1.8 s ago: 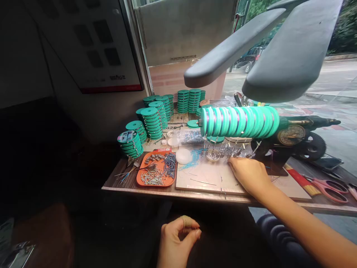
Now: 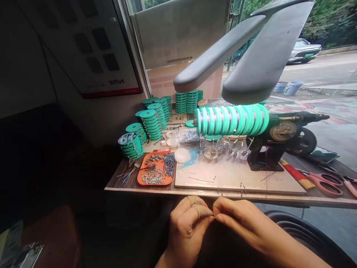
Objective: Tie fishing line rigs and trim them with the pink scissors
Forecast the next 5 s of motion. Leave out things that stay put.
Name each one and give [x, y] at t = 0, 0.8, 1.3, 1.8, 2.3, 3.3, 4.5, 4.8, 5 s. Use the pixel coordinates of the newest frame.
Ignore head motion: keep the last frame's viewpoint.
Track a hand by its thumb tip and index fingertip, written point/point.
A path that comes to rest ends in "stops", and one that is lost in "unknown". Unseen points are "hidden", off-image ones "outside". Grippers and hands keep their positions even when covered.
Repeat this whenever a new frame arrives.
thin fishing line rig: [214, 216] [208, 217] [207, 217] [207, 218] [207, 218] [207, 219] [206, 219] [207, 221] [208, 222]
left hand: [212, 216]/[216, 220] [206, 217]/[209, 220] [207, 218]/[210, 225] [207, 219]/[209, 225] [205, 219]/[209, 226] [202, 220]/[207, 225] [204, 217]/[206, 223] [206, 222]/[207, 223] [206, 223]/[208, 227]
right hand: [215, 214]/[222, 227] [211, 214]/[213, 227] [209, 216]/[212, 228] [209, 216]/[213, 230] [210, 217]/[214, 231] [224, 197]/[224, 206] [211, 219]/[209, 224] [215, 221]/[209, 227] [214, 223]/[210, 228]

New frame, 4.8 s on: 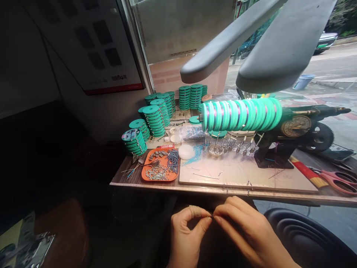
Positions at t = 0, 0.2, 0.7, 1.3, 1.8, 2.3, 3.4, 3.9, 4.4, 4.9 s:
left hand: [211, 217]/[212, 219] [211, 218]/[213, 222] [209, 216]/[214, 223] [206, 214]/[211, 220] [203, 215]/[209, 220] [203, 215]/[209, 222] [202, 219]/[209, 220] [205, 219]/[211, 226] [204, 217]/[210, 228] [205, 217]/[211, 224]

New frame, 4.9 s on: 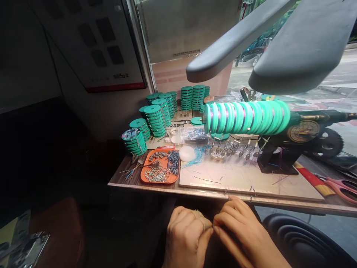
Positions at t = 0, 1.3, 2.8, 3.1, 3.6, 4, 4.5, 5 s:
thin fishing line rig: [214, 226] [214, 229] [215, 210] [215, 211] [219, 218] stops
left hand: [206, 224]/[213, 232] [209, 227]/[213, 240] [213, 210]/[213, 209] [212, 211]/[215, 212] [215, 217]/[219, 223] stops
right hand: [221, 226]/[218, 232] [219, 227]/[219, 237] [233, 178]/[228, 185] [228, 175]/[230, 183] [221, 216]/[219, 225] [221, 217]/[220, 226] [220, 218]/[220, 228] [218, 219]/[218, 227]

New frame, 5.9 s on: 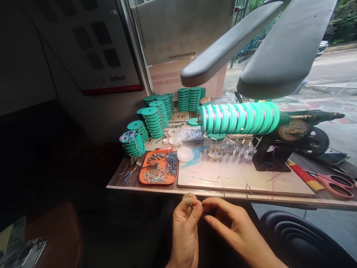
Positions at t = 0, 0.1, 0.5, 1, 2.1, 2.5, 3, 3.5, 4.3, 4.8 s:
thin fishing line rig: [203, 208] [205, 211] [208, 216] [209, 222] [196, 214] [203, 215] [201, 216] [199, 207] [200, 187] [200, 187]
left hand: [204, 202]/[200, 205] [202, 204]/[199, 207] [203, 215]/[205, 222] [209, 225]/[209, 225] [167, 176]/[170, 179] [188, 201]/[184, 203] [190, 210]/[181, 205] [194, 211]/[195, 205] [193, 210]/[194, 184] [195, 212]/[194, 185]
right hand: [207, 216]/[201, 209] [208, 211]/[205, 218] [218, 216]/[210, 220] [215, 218]/[210, 227] [206, 217]/[201, 219] [213, 218]/[212, 225] [209, 220]/[208, 227] [206, 209]/[200, 214] [205, 184]/[204, 191] [205, 183]/[205, 191]

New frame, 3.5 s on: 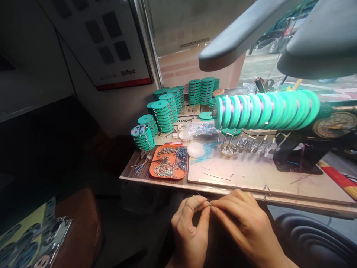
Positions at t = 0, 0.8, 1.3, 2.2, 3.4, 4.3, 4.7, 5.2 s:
thin fishing line rig: [210, 203] [211, 183] [210, 183] [226, 184] [243, 184] [230, 181] [231, 187] [229, 185]
left hand: [204, 207]/[206, 201] [202, 205]/[204, 180] [204, 207]/[204, 181] [200, 205]/[203, 180] [230, 198]/[236, 193] [226, 176]/[226, 177] [234, 185]/[229, 188] [231, 185]/[222, 175]
right hand: [218, 206]/[212, 211] [216, 180]/[215, 188] [216, 180]/[216, 188] [246, 181]/[253, 192] [247, 175]/[246, 183] [234, 181]/[230, 180] [235, 184]/[237, 194] [231, 186]/[235, 196]

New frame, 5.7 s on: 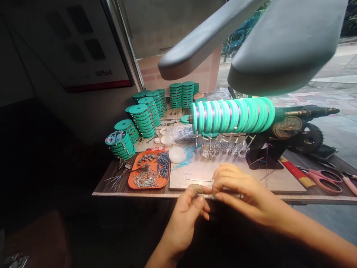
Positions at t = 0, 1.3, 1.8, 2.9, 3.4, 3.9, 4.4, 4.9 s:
thin fishing line rig: [210, 196] [210, 205] [201, 204] [203, 209] [203, 210] [202, 209] [201, 211] [201, 213]
left hand: [208, 197]/[212, 195] [211, 205]/[216, 210] [206, 205]/[209, 219] [207, 210]/[210, 228] [208, 211]/[212, 225] [207, 210]/[214, 224] [203, 213]/[208, 221] [207, 214]/[209, 231]
right hand: [216, 194]/[215, 201] [210, 203]/[207, 203] [200, 202]/[203, 207] [203, 205]/[204, 212] [202, 204]/[204, 212] [202, 206]/[204, 213] [204, 207]/[199, 209] [201, 209]/[202, 213]

